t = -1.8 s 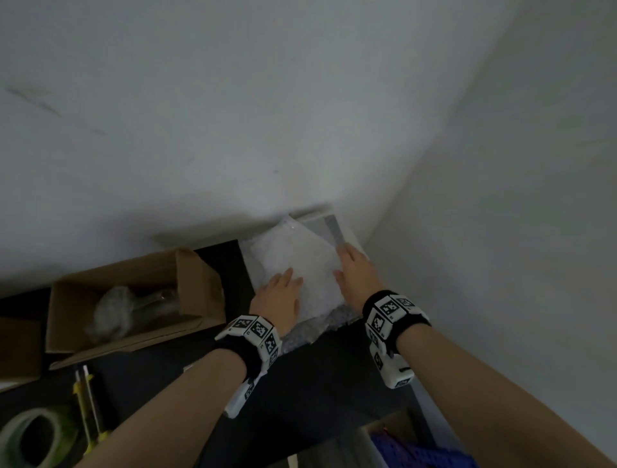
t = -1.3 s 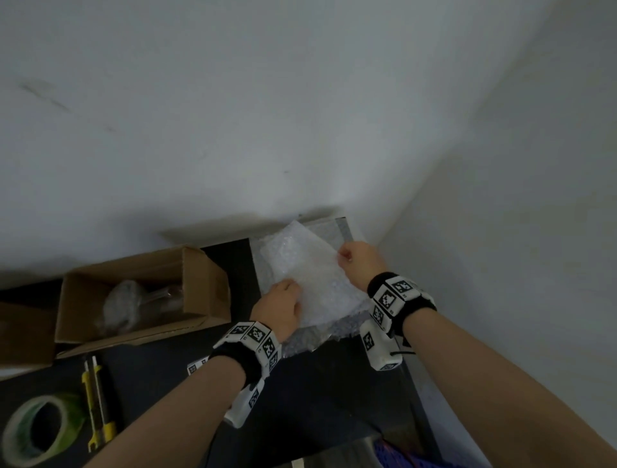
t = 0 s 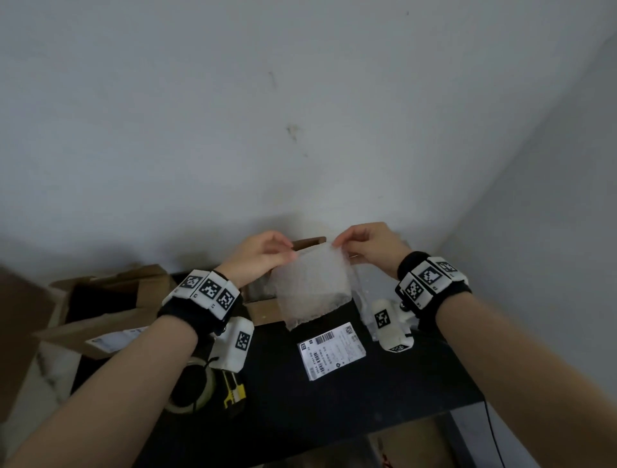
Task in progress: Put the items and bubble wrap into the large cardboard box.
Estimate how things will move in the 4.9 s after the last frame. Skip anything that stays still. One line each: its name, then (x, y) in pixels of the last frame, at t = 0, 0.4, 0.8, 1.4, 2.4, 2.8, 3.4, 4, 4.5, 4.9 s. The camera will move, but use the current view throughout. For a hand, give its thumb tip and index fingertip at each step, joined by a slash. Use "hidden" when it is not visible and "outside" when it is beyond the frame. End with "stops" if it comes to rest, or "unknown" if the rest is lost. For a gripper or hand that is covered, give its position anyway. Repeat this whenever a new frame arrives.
small bubble wrap sheet: (311, 283) (299, 273) (296, 241) (308, 254) (312, 263) (311, 274) stops
left hand: (295, 254)/(294, 250) (294, 249)/(288, 249) (284, 228)/(279, 234) (304, 279)/(305, 285) (322, 310)/(324, 300) (326, 303)/(318, 303) (327, 311)/(319, 298) (337, 278)/(332, 269) (401, 289)/(399, 280) (379, 298)/(372, 293)
right hand: (346, 248)/(335, 247) (312, 234)/(315, 220) (299, 239)/(305, 233) (312, 249)/(316, 235) (320, 262)/(322, 260) (324, 282)/(320, 274) (322, 285)/(314, 278) (346, 270)/(346, 253) (417, 289)/(413, 277) (421, 302)/(417, 277)

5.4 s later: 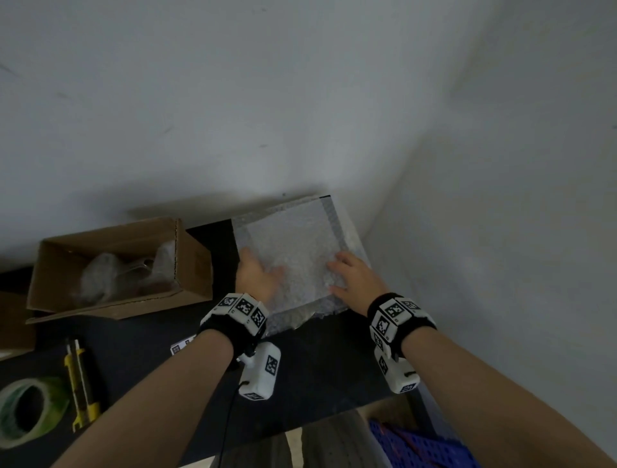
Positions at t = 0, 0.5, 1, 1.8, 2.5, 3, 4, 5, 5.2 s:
large bubble wrap sheet: (294, 253) (283, 248) (230, 246) (243, 217) (191, 231) (57, 224) (43, 274) (63, 284) (74, 283)
left hand: (280, 265)/(252, 250) (263, 248)/(267, 246) (189, 240)/(179, 227) (241, 238)/(238, 237) (214, 217)/(208, 205) (73, 223)/(62, 210) (14, 282)/(13, 271) (39, 293)/outside (52, 287)/(38, 241)
right hand: (330, 286)/(327, 262) (322, 258)/(335, 228) (299, 232)/(302, 232) (341, 216)/(343, 201) (220, 245)/(225, 231) (137, 250)/(168, 227) (145, 243)/(151, 234) (163, 272)/(167, 260) (164, 270)/(165, 258)

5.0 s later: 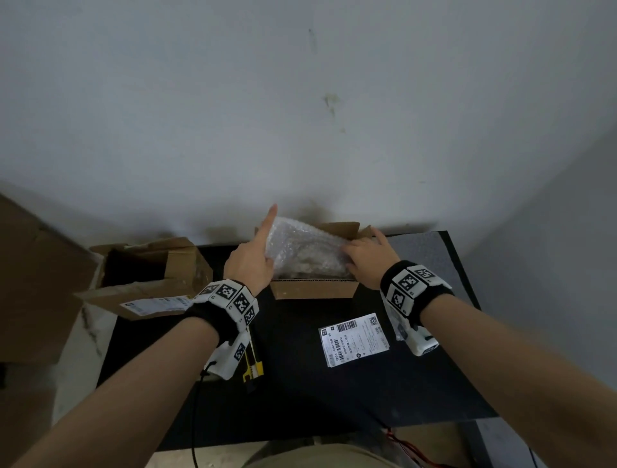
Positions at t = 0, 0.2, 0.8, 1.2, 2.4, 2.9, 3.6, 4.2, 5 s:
large bubble wrap sheet: (307, 251) (310, 253) (310, 253) (312, 255) (310, 258) (314, 265) (315, 260) (319, 259) (325, 259)
left hand: (271, 257)/(271, 205) (282, 255)/(279, 221) (285, 260)/(291, 234) (296, 270)/(297, 250) (304, 282)/(306, 260) (312, 285)/(289, 270) (283, 274)/(292, 267) (287, 257)/(289, 245) (444, 275)/(441, 269)
right hand: (347, 261)/(343, 254) (348, 260)/(342, 252) (326, 270)/(329, 237) (321, 270)/(331, 245) (329, 268)/(319, 244) (336, 277)/(340, 269) (343, 265)/(335, 251) (352, 246)/(348, 235) (456, 277)/(455, 258)

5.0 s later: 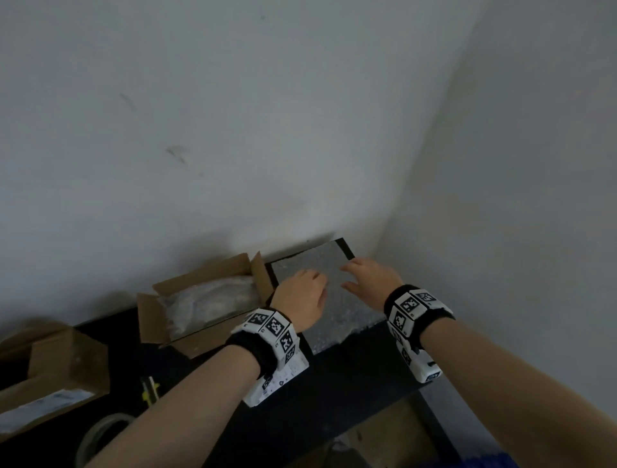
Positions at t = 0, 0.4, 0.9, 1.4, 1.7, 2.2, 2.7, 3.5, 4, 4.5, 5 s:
large bubble wrap sheet: (330, 294) (330, 294) (327, 292) (337, 288) (340, 267) (290, 240) (211, 265) (201, 292) (205, 298) (206, 302) (209, 303)
left hand: (327, 284)/(327, 278) (320, 308)/(319, 303) (312, 310)/(307, 288) (313, 291)/(313, 288) (310, 265)/(310, 257) (239, 247)/(247, 238) (155, 298)/(160, 290) (165, 338)/(184, 320) (194, 331)/(191, 345) (189, 331)/(191, 326) (171, 289)/(182, 279)
right hand: (342, 281)/(340, 264) (358, 293)/(348, 280) (349, 294)/(336, 274) (361, 273)/(357, 272) (363, 256)/(360, 249) (331, 224)/(331, 221) (265, 252)/(261, 249) (260, 302)/(246, 300) (224, 317)/(240, 323) (237, 308)/(235, 303) (235, 267)/(229, 262)

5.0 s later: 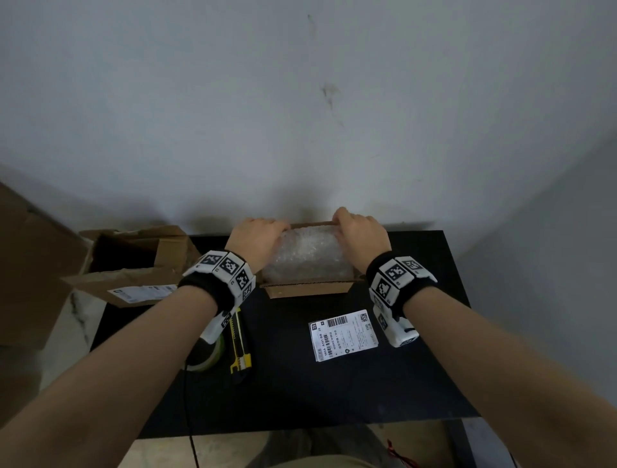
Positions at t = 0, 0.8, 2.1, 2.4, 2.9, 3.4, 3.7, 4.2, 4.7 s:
left hand: (280, 230)/(289, 223) (284, 281)/(292, 252) (271, 280)/(277, 271) (299, 284)/(296, 276) (298, 286)/(295, 252) (305, 298)/(302, 247) (294, 260)/(299, 248) (291, 265)/(301, 245) (274, 276)/(298, 249)
right hand: (342, 228)/(336, 220) (327, 276)/(322, 247) (344, 275)/(332, 264) (315, 283)/(309, 264) (318, 270)/(316, 251) (304, 268)/(308, 244) (312, 256)/(309, 244) (316, 264)/(310, 246) (329, 265)/(310, 248)

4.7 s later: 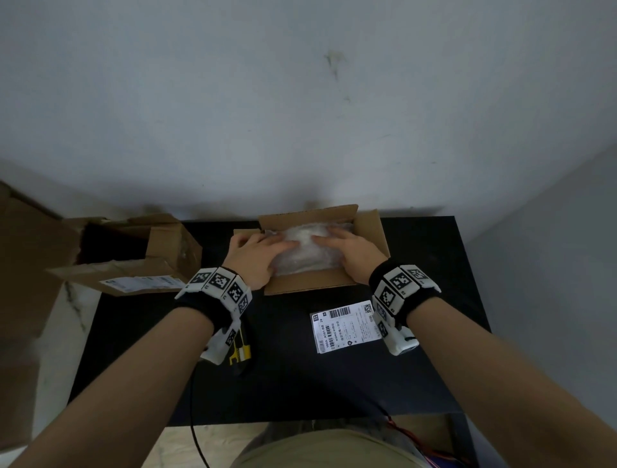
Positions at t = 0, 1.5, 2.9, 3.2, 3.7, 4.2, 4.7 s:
long cardboard box: (310, 253) (308, 250) (312, 255) (310, 252) (301, 248) stops
left hand: (274, 266)/(300, 237) (296, 285)/(282, 250) (281, 255)/(273, 238) (281, 256)/(272, 250) (290, 276)/(281, 263) (293, 274)/(293, 257) (298, 272)/(298, 262)
right hand: (333, 255)/(312, 236) (333, 259)/(336, 259) (344, 251)/(362, 268) (343, 256)/(343, 261) (301, 281)/(311, 242) (311, 265)/(310, 234) (311, 263)/(311, 239)

